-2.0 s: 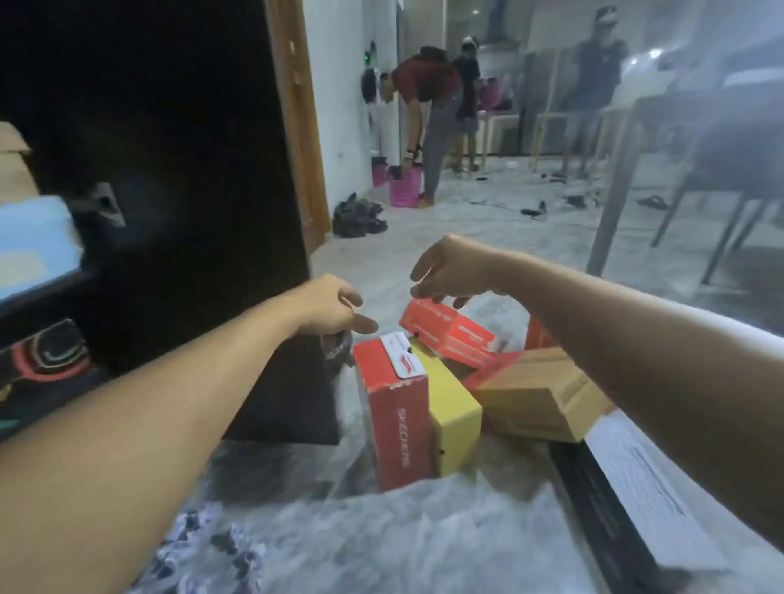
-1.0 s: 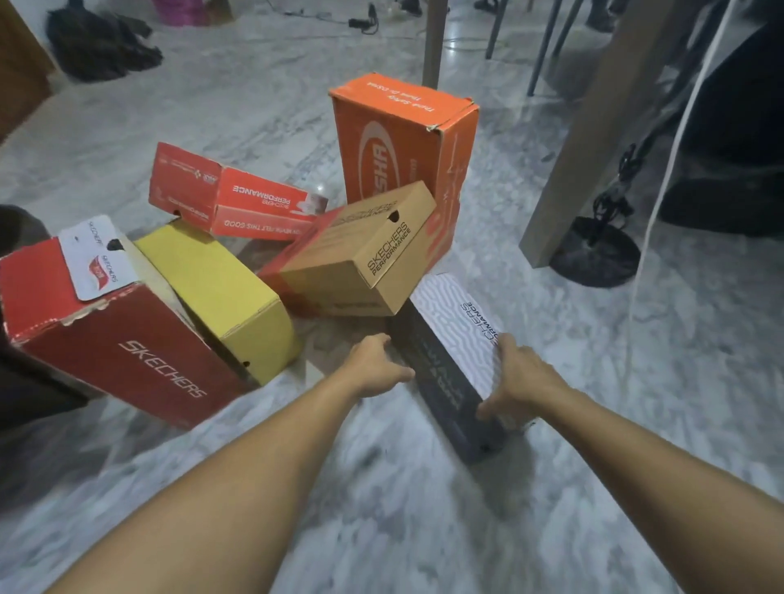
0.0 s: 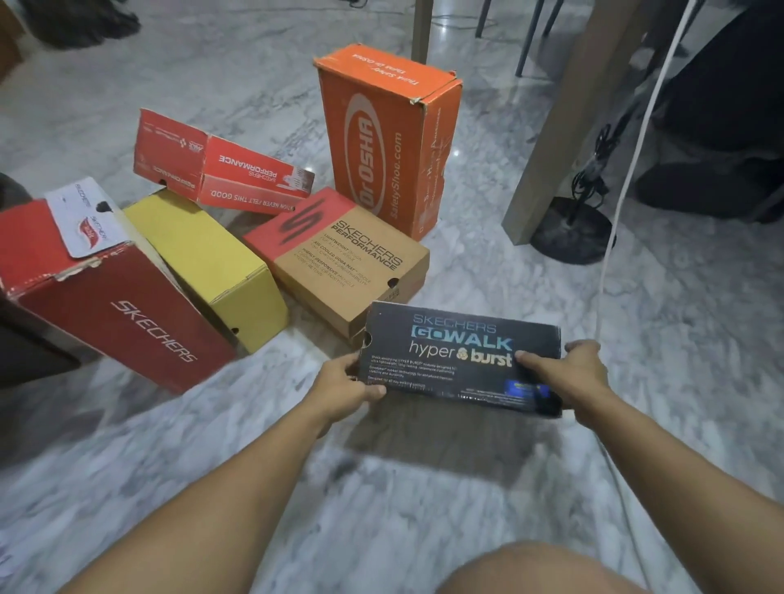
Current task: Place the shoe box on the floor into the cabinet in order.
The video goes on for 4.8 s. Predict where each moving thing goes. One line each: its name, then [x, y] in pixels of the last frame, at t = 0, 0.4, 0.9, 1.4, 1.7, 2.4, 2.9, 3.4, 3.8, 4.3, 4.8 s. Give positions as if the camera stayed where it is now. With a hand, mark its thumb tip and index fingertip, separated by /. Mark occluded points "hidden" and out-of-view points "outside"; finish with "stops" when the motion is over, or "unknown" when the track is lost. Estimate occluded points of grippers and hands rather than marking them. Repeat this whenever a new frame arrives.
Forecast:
black and white Skechers GoWalk shoe box: [463, 358] [412, 291] hidden hidden hidden hidden hidden hidden hidden hidden hidden
brown and red Skechers Performance shoe box: [339, 260] [339, 260] [339, 260] [339, 260] [339, 260] [339, 260] [339, 260] [339, 260] [339, 260] [339, 260] [327, 248]
left hand: [381, 392]/[380, 364] [318, 316]/[311, 302] outside unknown
right hand: [515, 352]/[562, 351] [478, 310]/[521, 243] outside unknown

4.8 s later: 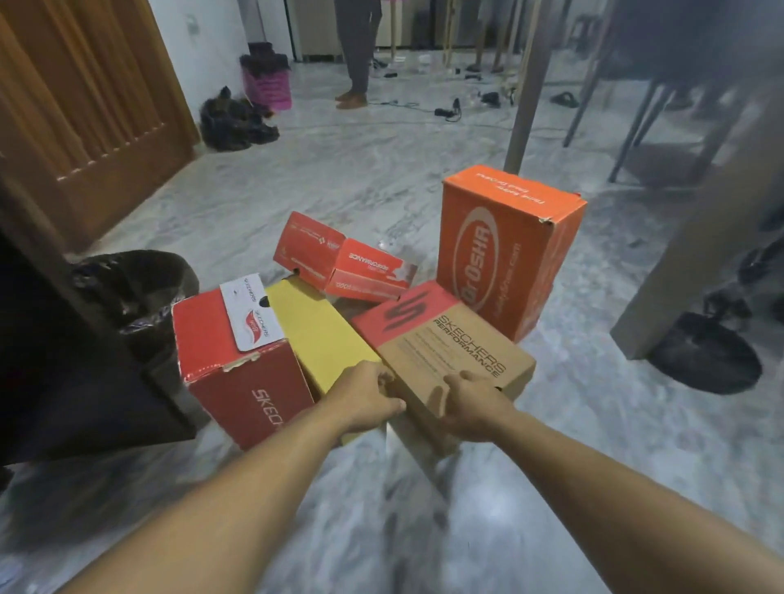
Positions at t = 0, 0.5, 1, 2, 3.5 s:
orange Dr. Osha shoe box: [506, 251] [506, 251] [506, 251] [529, 238] [594, 241]
brown and red Skechers Performance shoe box: [443, 353] [478, 369] [484, 367] [488, 349] [488, 349]
left hand: [405, 400]/[394, 379] [421, 380]/[413, 360] [433, 389]/[438, 387] [480, 203]/[464, 197] [513, 230]/[523, 248]
right hand: [432, 414]/[444, 386] [493, 448]/[508, 408] [520, 447]/[521, 416] [561, 236]/[572, 212] [647, 236]/[675, 198]

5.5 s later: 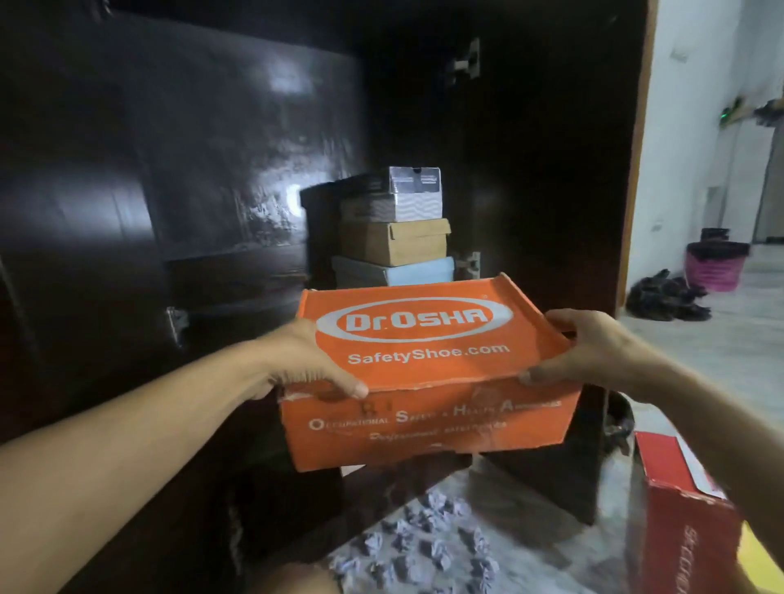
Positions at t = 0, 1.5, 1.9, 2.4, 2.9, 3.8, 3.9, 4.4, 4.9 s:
orange Dr. Osha shoe box: [426, 367] [281, 295] [277, 289] [281, 301] stops
left hand: [368, 403]/[360, 356] [247, 346]/[232, 275] [261, 330]/[232, 270] [419, 360]/[401, 348] [729, 451]/[692, 426] outside outside outside outside
right hand: [517, 381]/[532, 327] [342, 297]/[341, 265] [342, 293]/[334, 265] [460, 335]/[465, 322] outside outside outside outside outside

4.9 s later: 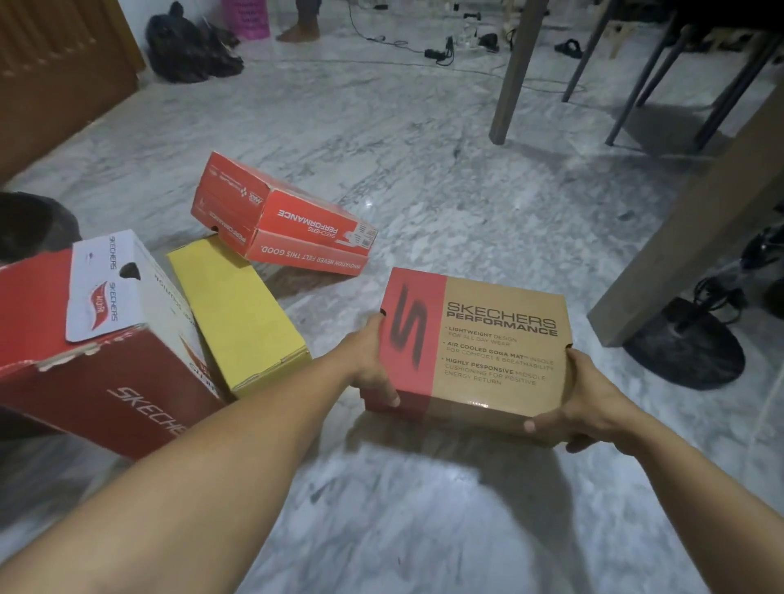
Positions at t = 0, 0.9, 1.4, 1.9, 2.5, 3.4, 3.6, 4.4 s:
right hand: [528, 432]/[552, 352] [268, 395]/[317, 117] unknown

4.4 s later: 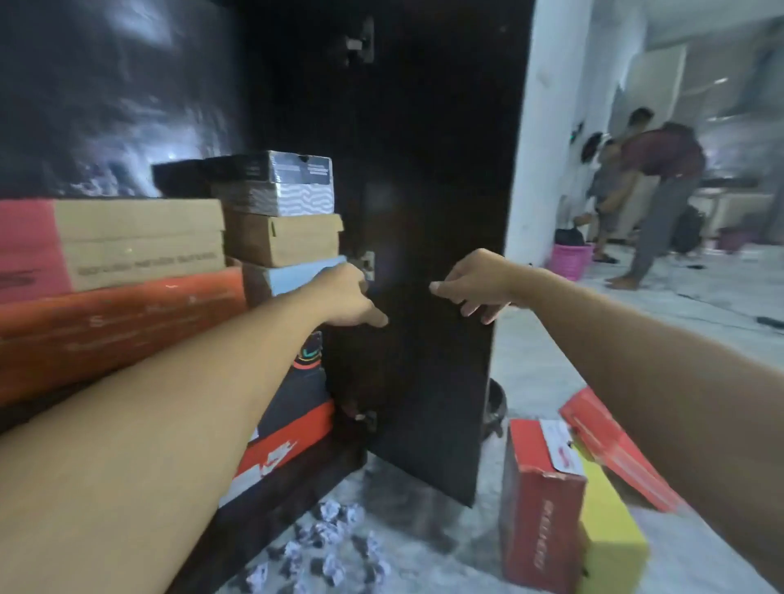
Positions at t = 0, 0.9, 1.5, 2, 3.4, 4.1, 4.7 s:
dark red Skechers shoe box with white label: [541, 502] [541, 502] [559, 499] [550, 499] [399, 405] [183, 116] [90, 120]
left hand: [388, 320]/[361, 296] [602, 475]/[602, 460] [511, 445]/[526, 452] [507, 509]/[518, 520] [316, 380]/[267, 358] [71, 99]/outside outside
right hand: [429, 287]/[448, 299] [632, 533]/[636, 508] [554, 463]/[557, 449] [529, 458]/[553, 448] [491, 382]/[500, 319] [323, 155]/[349, 79] [213, 156]/[233, 100]

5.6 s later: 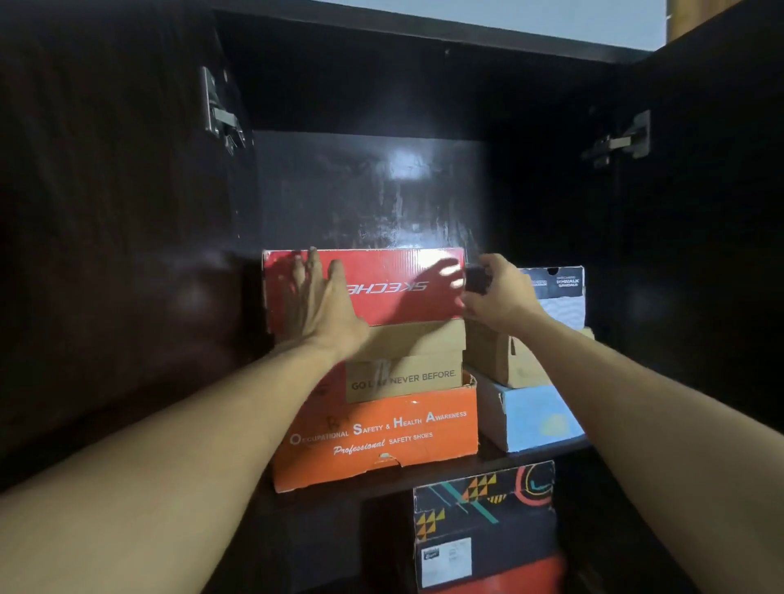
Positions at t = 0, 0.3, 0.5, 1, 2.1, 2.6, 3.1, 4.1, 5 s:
left hand: [356, 318]/[334, 261] [508, 419]/[491, 397] [684, 564]/[624, 505] outside outside unknown
right hand: [461, 296]/[480, 261] [570, 380]/[576, 361] [756, 526]/[759, 496] outside outside unknown

